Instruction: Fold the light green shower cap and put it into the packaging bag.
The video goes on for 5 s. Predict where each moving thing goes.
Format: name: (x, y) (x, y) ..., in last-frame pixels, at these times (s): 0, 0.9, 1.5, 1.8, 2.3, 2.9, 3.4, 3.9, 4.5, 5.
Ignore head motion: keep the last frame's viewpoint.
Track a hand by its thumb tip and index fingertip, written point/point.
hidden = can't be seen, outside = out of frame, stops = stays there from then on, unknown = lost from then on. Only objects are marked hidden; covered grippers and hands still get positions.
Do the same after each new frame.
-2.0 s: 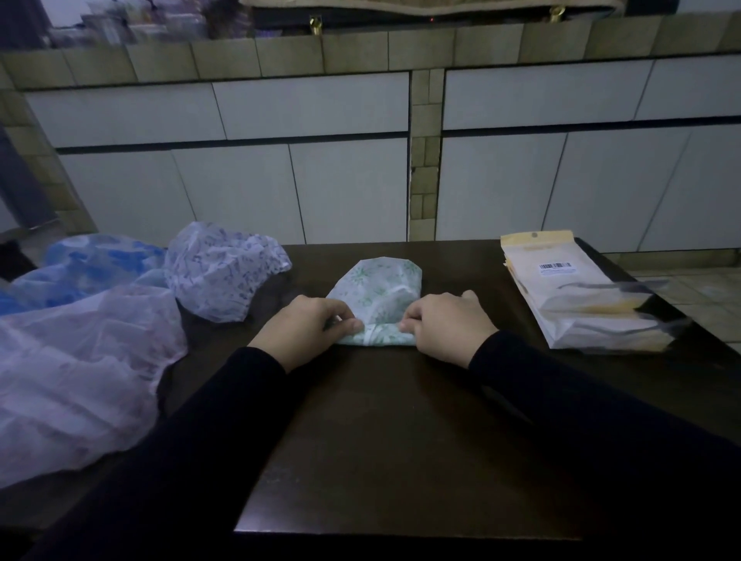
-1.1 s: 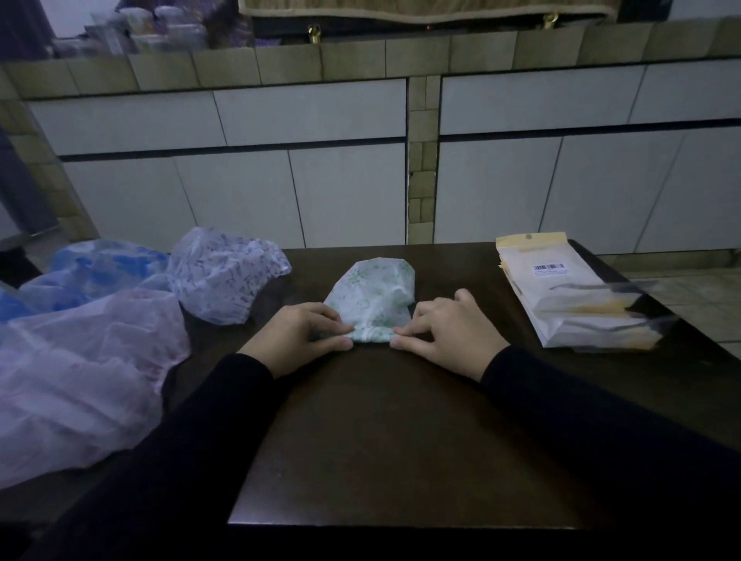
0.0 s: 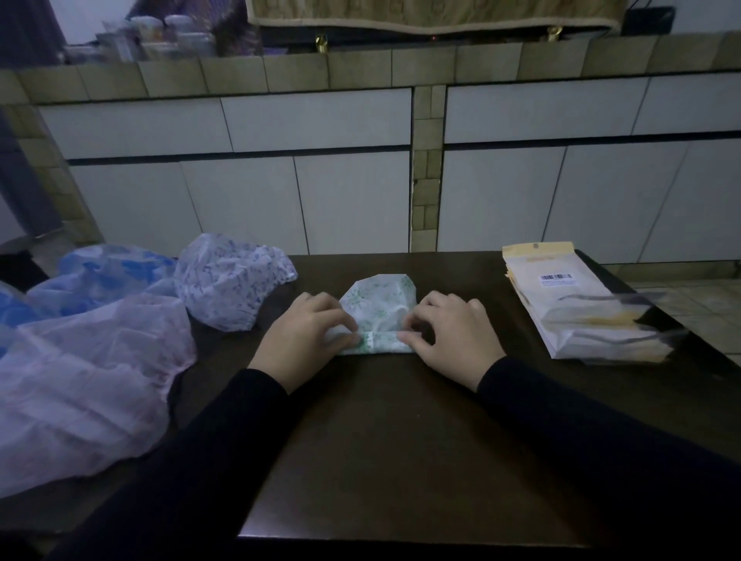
light green shower cap: (377, 316) (376, 315) (379, 320) (379, 318) (379, 317) (381, 330) stops
left hand: (359, 340)/(355, 330) (357, 341)/(356, 338) (356, 328)/(351, 329) (355, 328)/(363, 325) (361, 341)/(363, 327) (353, 330)/(361, 329) (356, 330)/(359, 328) (369, 346)/(369, 322) (367, 336)/(370, 330) (365, 326)/(365, 324)
right hand: (396, 326)/(400, 324) (398, 328)/(396, 323) (398, 315)/(400, 315) (395, 316)/(392, 308) (391, 331)/(395, 316) (401, 321)/(400, 327) (400, 317)/(403, 316) (386, 339)/(391, 318) (392, 326)/(397, 323) (396, 314)/(408, 313)

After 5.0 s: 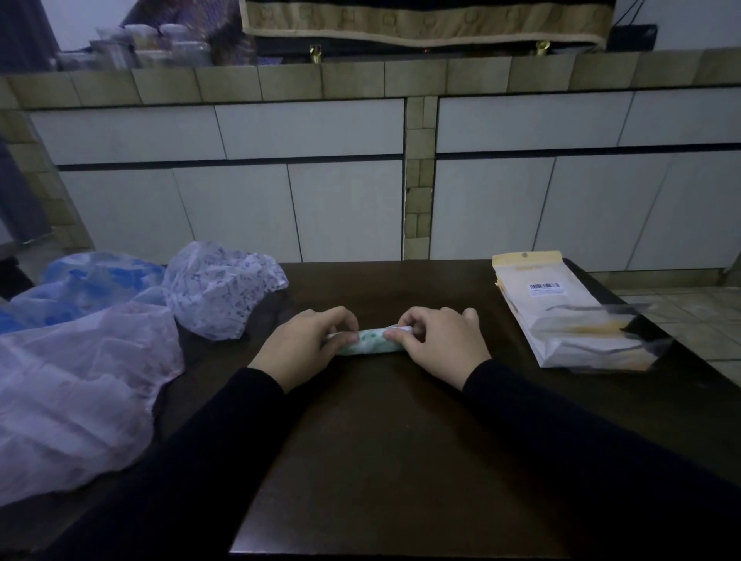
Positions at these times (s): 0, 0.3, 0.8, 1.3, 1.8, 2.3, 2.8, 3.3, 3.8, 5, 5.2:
light green shower cap: (370, 341) (371, 339) (373, 336) (377, 343) (376, 330) (422, 304) (418, 302) (391, 282) (356, 284) (310, 352) (311, 352)
clear packaging bag with yellow header: (549, 294) (549, 294) (549, 294) (549, 294) (549, 294) (553, 295) (548, 281) (472, 247) (404, 307) (431, 318) (429, 314)
left hand: (356, 335)/(356, 333) (355, 331)/(355, 331) (374, 349)/(370, 325) (372, 350)/(371, 328) (372, 342)/(373, 325) (415, 317)/(413, 299) (408, 316)/(408, 297) (384, 293)/(379, 278) (350, 291)/(342, 278) (324, 344)/(325, 340) (325, 343)/(325, 339)
right hand: (386, 322)/(398, 322) (386, 317)/(397, 318) (382, 341)/(386, 319) (388, 342)/(385, 324) (389, 334)/(392, 302) (553, 293)/(581, 287) (560, 306)/(586, 278) (518, 232)/(494, 223) (419, 335)/(427, 340) (378, 330)/(371, 325) (388, 306)/(378, 301)

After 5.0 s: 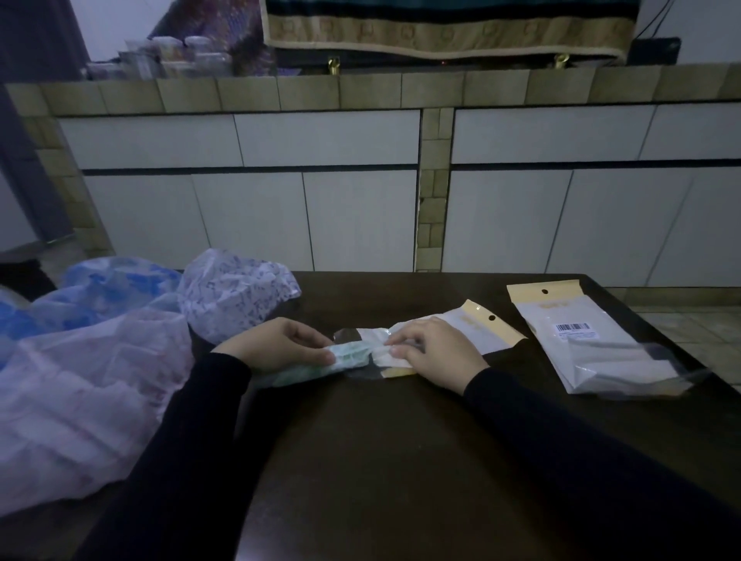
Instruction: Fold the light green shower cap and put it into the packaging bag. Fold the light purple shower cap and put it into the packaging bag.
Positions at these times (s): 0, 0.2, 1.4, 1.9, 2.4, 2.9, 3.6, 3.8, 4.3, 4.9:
light green shower cap: (321, 364) (322, 364) (350, 341) hidden hidden hidden hidden hidden hidden hidden
clear packaging bag with yellow header: (446, 334) (444, 331) (439, 343) (438, 339) (402, 302) (394, 282) stops
light purple floral shower cap: (235, 294) (235, 294) (235, 294) (235, 294) (235, 294) (235, 294) (238, 281) (252, 280) (364, 325) (373, 355)
left hand: (335, 357)/(336, 353) (336, 356)/(337, 352) (344, 333)/(333, 333) (328, 322)/(323, 307) (322, 339)/(303, 332) (322, 337)/(307, 348) (238, 306)/(236, 294) (235, 270)/(233, 258) (318, 286)/(326, 286) (322, 310)/(316, 311)
right hand: (390, 344)/(383, 339) (401, 320)/(391, 314) (397, 341)/(394, 315) (394, 338)/(394, 319) (369, 298)/(372, 287) (367, 276)/(371, 273) (274, 297)/(269, 289) (277, 269)/(286, 271) (384, 243)/(369, 254) (417, 290)/(414, 303)

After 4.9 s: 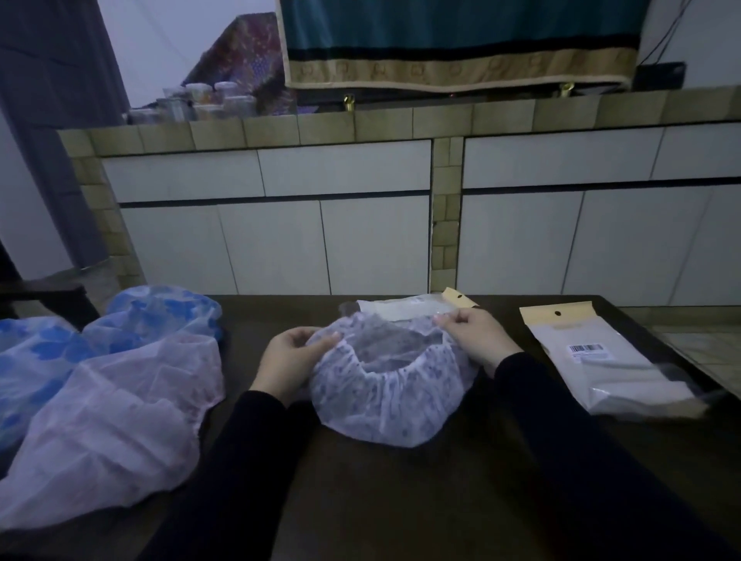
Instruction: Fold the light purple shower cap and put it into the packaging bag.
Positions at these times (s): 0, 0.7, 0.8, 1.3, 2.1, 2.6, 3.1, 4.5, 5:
light purple floral shower cap: (391, 376) (389, 382) (389, 382) (401, 399) (398, 420) (410, 423) (416, 422) (409, 405) (420, 412)
left hand: (343, 333)/(337, 334) (324, 312)/(312, 307) (357, 320)/(340, 310) (377, 387)/(364, 353) (383, 360)/(380, 345) (363, 332)/(371, 331) (401, 384)/(388, 362) (325, 347)/(328, 345) (405, 378)/(378, 341)
right hand: (431, 313)/(429, 326) (442, 332)/(438, 304) (423, 318)/(414, 306) (422, 358)/(443, 372) (406, 364)/(436, 363) (423, 384)/(464, 369) (406, 375)/(423, 359) (415, 382)/(417, 347) (426, 366)/(424, 345)

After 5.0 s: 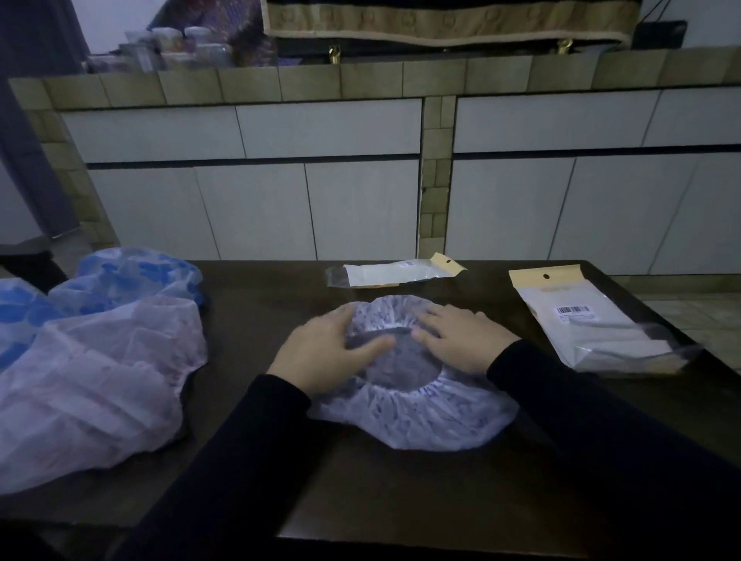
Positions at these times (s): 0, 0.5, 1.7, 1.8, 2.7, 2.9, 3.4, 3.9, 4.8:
light purple floral shower cap: (408, 372) (395, 375) (392, 372) (391, 374) (382, 360) (380, 358) (396, 388) (391, 386) (378, 355)
left hand: (393, 339)/(365, 304) (353, 314)/(345, 287) (398, 393)/(331, 331) (415, 391)/(344, 331) (395, 339)/(372, 295) (398, 343)/(360, 304) (381, 348)/(368, 310) (395, 369)/(370, 317) (356, 415)/(352, 397)
right hand: (414, 328)/(412, 308) (444, 326)/(437, 324) (416, 402)/(415, 324) (410, 346)/(412, 302) (392, 333)/(391, 300) (394, 341)/(408, 304) (381, 348)/(383, 307) (387, 362)/(388, 321) (443, 383)/(438, 384)

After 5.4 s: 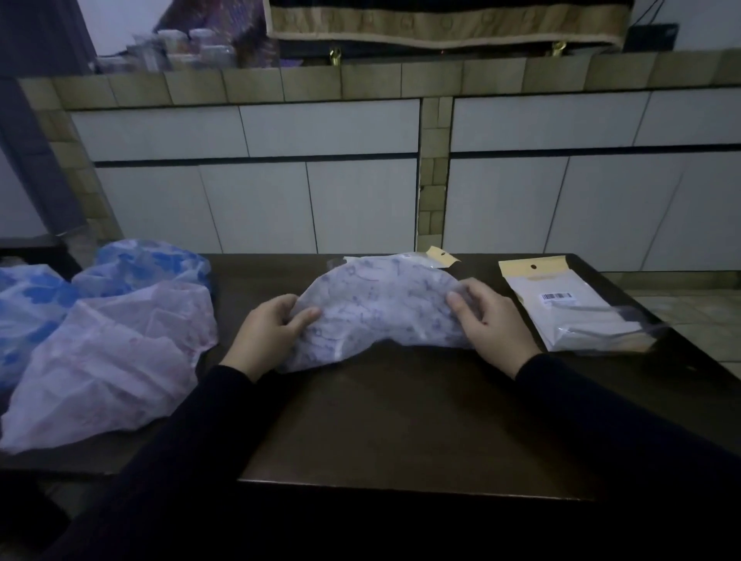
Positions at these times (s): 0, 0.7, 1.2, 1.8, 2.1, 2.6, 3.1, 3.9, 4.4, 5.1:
light purple floral shower cap: (380, 308) (377, 334) (380, 337) (387, 334) (388, 339) (384, 342) (379, 335) (379, 328) stops
left hand: (320, 308)/(311, 320) (379, 328)/(371, 298) (375, 337)/(360, 306) (392, 348)/(386, 312) (395, 371)/(387, 326) (386, 358)/(384, 346) (402, 409)/(401, 377) (400, 382)/(395, 384) (383, 377)/(386, 372) (383, 380)/(387, 374)
right hand: (449, 294)/(445, 302) (377, 325)/(372, 302) (396, 330)/(392, 306) (401, 305)/(407, 282) (386, 328)/(400, 293) (405, 378)/(402, 371) (427, 398)/(417, 376) (410, 368)/(418, 367) (405, 360)/(411, 356) (403, 372)/(409, 363)

